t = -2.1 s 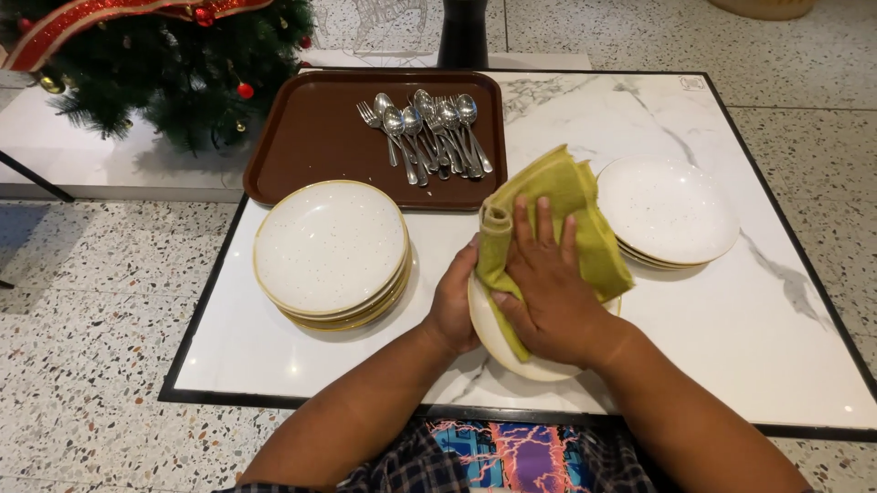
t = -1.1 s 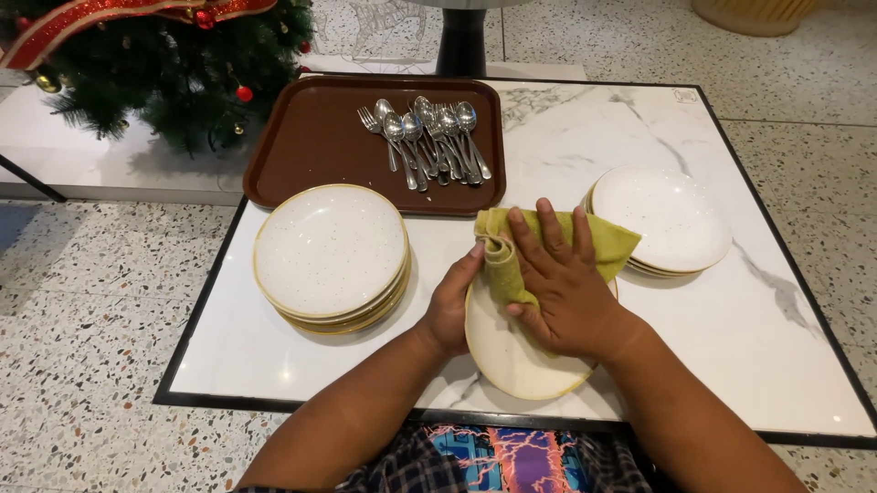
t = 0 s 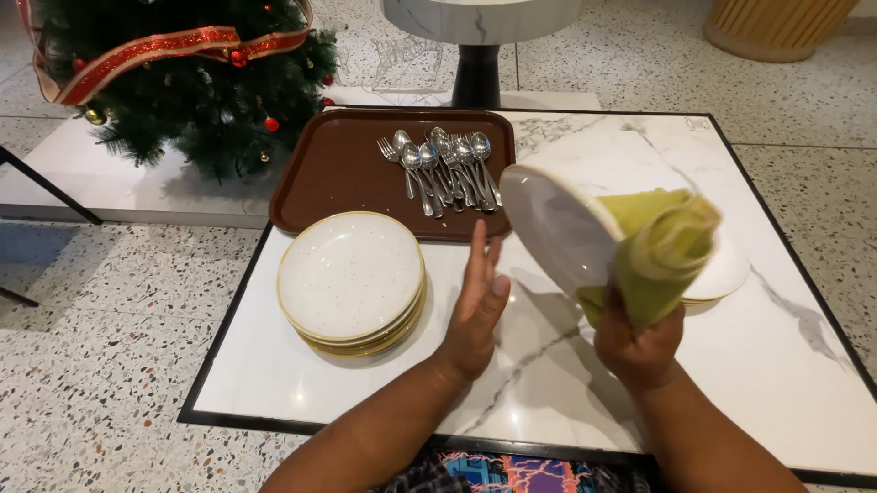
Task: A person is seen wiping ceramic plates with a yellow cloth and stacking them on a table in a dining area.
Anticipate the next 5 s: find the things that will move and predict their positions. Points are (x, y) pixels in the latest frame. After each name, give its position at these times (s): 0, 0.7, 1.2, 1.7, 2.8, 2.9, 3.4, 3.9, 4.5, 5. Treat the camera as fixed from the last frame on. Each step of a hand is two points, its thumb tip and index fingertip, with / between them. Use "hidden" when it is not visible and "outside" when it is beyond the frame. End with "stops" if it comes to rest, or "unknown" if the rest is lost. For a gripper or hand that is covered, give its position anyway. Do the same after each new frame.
white ceramic plate with yellow rim: (565, 236) (513, 298) (460, 251) (445, 243) (496, 281) (481, 269) (498, 284) (474, 263) (460, 255) (483, 277)
yellow-green cloth: (655, 246) (494, 251) (557, 219) (498, 247) (516, 269) (508, 265) (512, 257) (501, 248) (491, 239) (500, 255)
left hand: (496, 273)/(475, 223) (484, 310)/(507, 254) (389, 265)/(431, 212) (368, 253)/(430, 203) (430, 248)/(496, 223) (411, 250)/(482, 221) (438, 255)/(502, 236) (405, 241)/(478, 215) (385, 241)/(460, 206) (418, 244)/(483, 225)
right hand: (609, 287)/(623, 274) (507, 287)/(488, 230) (555, 232)/(546, 227) (490, 293)/(521, 215) (491, 307)/(474, 246) (493, 319)/(469, 260) (512, 269)/(511, 213) (494, 311)/(489, 245) (488, 324)/(480, 244) (489, 309)/(470, 261)

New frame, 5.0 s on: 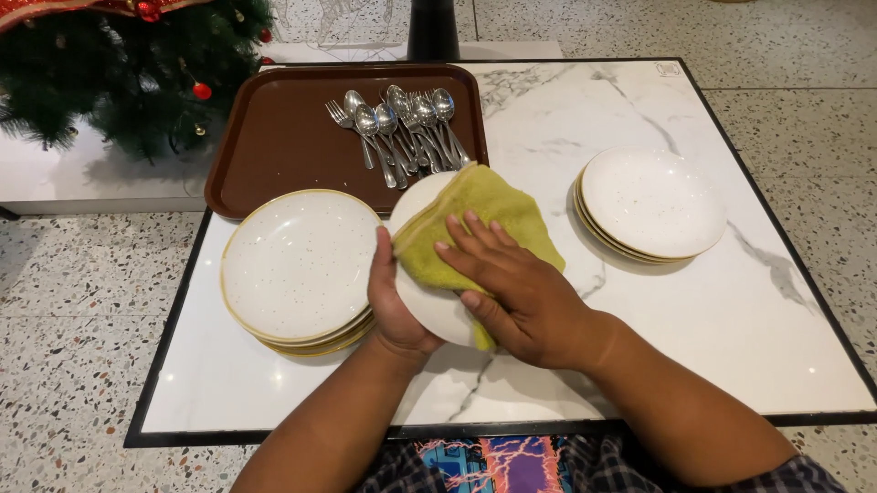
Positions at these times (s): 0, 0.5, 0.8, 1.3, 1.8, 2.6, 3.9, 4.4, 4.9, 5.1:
white ceramic plate with yellow rim: (458, 260) (456, 257) (448, 258) (464, 266) (459, 255) (447, 251) (476, 268) (458, 262) (452, 254) (469, 272)
yellow-green cloth: (476, 236) (472, 228) (465, 245) (482, 246) (493, 231) (513, 263) (517, 251) (487, 265) (522, 270) (496, 256)
left hand: (381, 229)/(454, 200) (379, 230)/(459, 193) (373, 230)/(444, 198) (392, 231)/(469, 201) (377, 224)/(451, 188) (371, 230)/(462, 192) (412, 237)/(486, 211) (395, 240)/(464, 202) (380, 229)/(442, 189) (407, 231)/(480, 205)
right hand: (469, 298)/(443, 245) (480, 286)/(461, 216) (462, 317)/(435, 244) (469, 298)/(452, 223) (490, 256)/(486, 193) (497, 258)/(496, 213) (508, 245)/(505, 215) (474, 312)/(445, 257) (496, 257)/(485, 207) (483, 269)/(472, 203)

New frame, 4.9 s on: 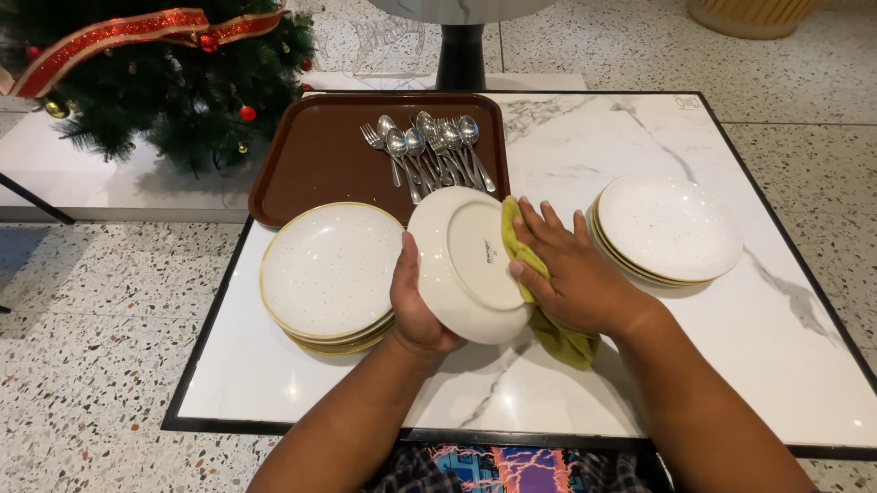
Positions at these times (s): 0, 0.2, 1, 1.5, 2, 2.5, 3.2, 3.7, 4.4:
white ceramic plate with yellow rim: (473, 264) (488, 281) (515, 326) (513, 311) (484, 273) (490, 273) (500, 285) (498, 285) (494, 273)
yellow-green cloth: (539, 285) (514, 268) (550, 309) (566, 293) (561, 276) (478, 316) (491, 301) (536, 283) (550, 275)
left hand: (408, 238)/(466, 205) (433, 240)/(500, 220) (509, 311)/(537, 312) (499, 335)/(534, 293) (446, 298)/(483, 254) (395, 265)/(508, 234) (409, 271)/(507, 233) (451, 271)/(507, 252) (433, 262)/(491, 231)
right hand: (514, 271)/(505, 224) (501, 279)/(493, 218) (554, 245)/(512, 221) (552, 237)/(523, 215) (556, 225)/(533, 212) (450, 349)/(454, 272) (461, 338)/(447, 261) (536, 241)/(532, 181) (545, 229)/(547, 174)

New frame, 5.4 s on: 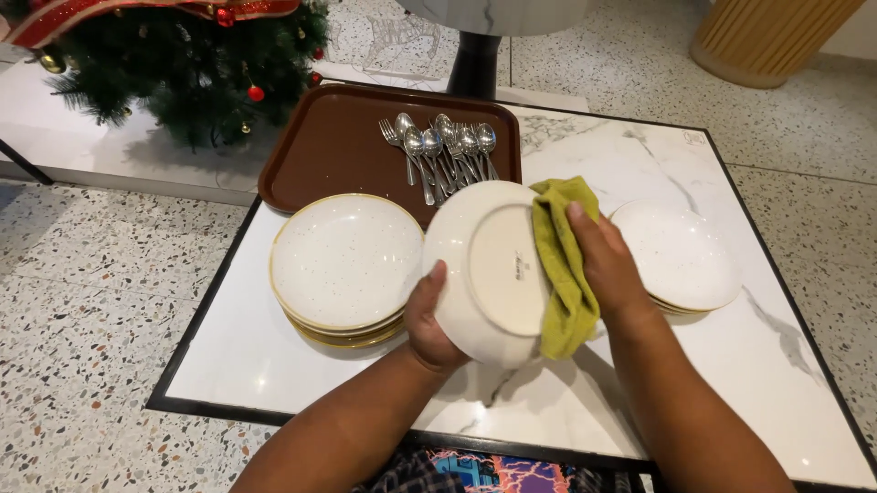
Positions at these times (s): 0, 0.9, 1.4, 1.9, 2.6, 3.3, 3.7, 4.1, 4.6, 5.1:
white ceramic plate with yellow rim: (496, 271) (521, 291) (520, 310) (469, 247) (529, 286) (513, 278) (506, 271) (523, 294) (477, 250) (466, 254)
yellow-green cloth: (565, 264) (576, 276) (546, 294) (506, 287) (514, 325) (519, 267) (535, 255) (527, 276) (509, 263) (502, 273)
left hand: (444, 259)/(498, 214) (465, 250)/(543, 234) (460, 254)/(545, 248) (389, 233)/(454, 199) (438, 264)/(543, 257) (450, 252)/(523, 240) (441, 236)/(522, 223) (462, 257)/(533, 249) (402, 235)/(470, 199) (393, 236)/(460, 203)
right hand: (563, 209)/(541, 205) (582, 201)/(548, 204) (528, 260)/(513, 213) (507, 304)/(531, 217) (510, 300)/(494, 246) (500, 313)/(524, 212) (536, 257)/(543, 190) (518, 312)/(494, 235) (509, 295)/(504, 227) (517, 325)/(494, 248)

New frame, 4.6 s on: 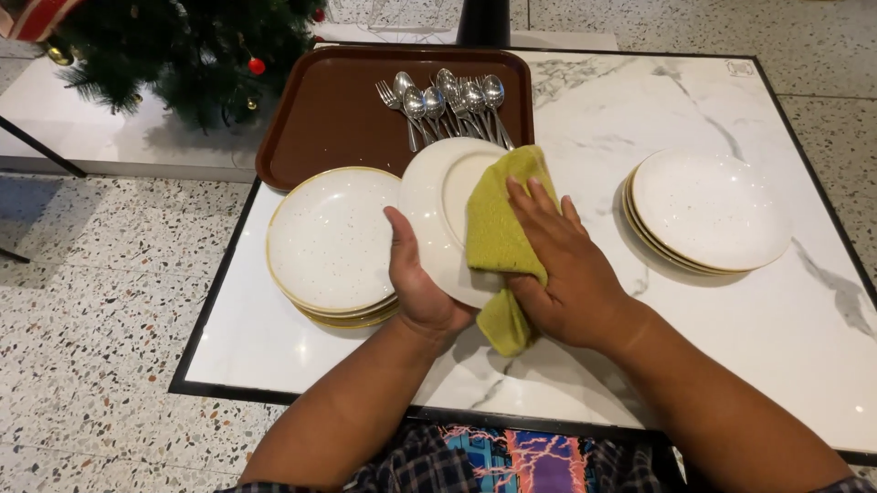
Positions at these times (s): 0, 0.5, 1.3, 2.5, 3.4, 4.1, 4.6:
white ceramic plate with yellow rim: (473, 223) (461, 228) (516, 277) (517, 289) stops
yellow-green cloth: (508, 236) (502, 247) (526, 245) (536, 248) stops
left hand: (389, 213)/(463, 167) (378, 215)/(453, 172) (482, 234)/(543, 234) (503, 241)/(552, 258) (498, 226)/(553, 260) (491, 222)/(547, 251) (472, 229)/(552, 218)
right hand: (509, 271)/(501, 196) (521, 302)/(491, 220) (531, 298)/(497, 215) (535, 262)/(511, 194) (516, 256)/(507, 188) stops

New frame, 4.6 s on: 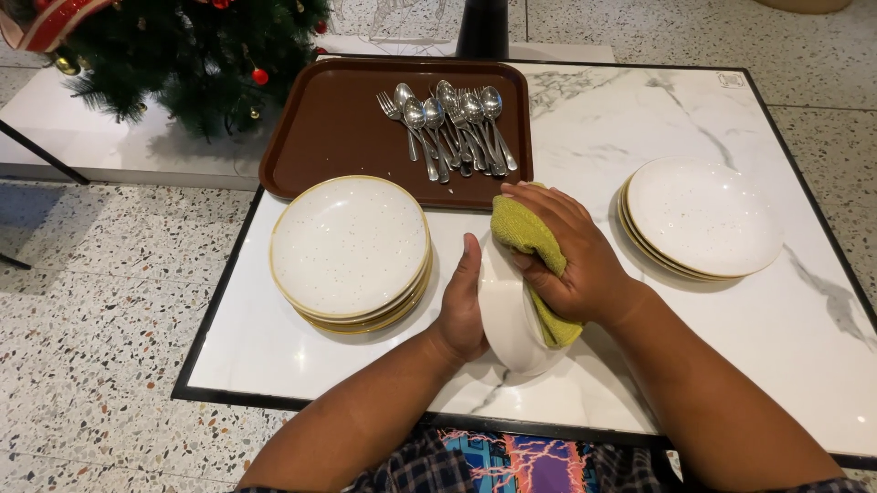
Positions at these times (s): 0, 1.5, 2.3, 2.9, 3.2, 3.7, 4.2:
white ceramic plate with yellow rim: (521, 290) (495, 242) (517, 275) (517, 265) (517, 263) (514, 256) (481, 234)
yellow-green cloth: (533, 256) (572, 222) (551, 237) (538, 229) (541, 234) (562, 227) (552, 223)
left hand: (472, 237)/(550, 226) (443, 237)/(499, 197) (460, 232)/(529, 233) (455, 228)/(525, 209) (452, 229)/(523, 211) (444, 225)/(513, 195) (391, 227)/(452, 176)
right hand: (513, 257)/(504, 199) (572, 181)/(545, 193) (535, 221)/(530, 176) (518, 244)/(517, 179) (522, 235)/(537, 173) (541, 212)/(545, 164) (548, 226)/(550, 172)

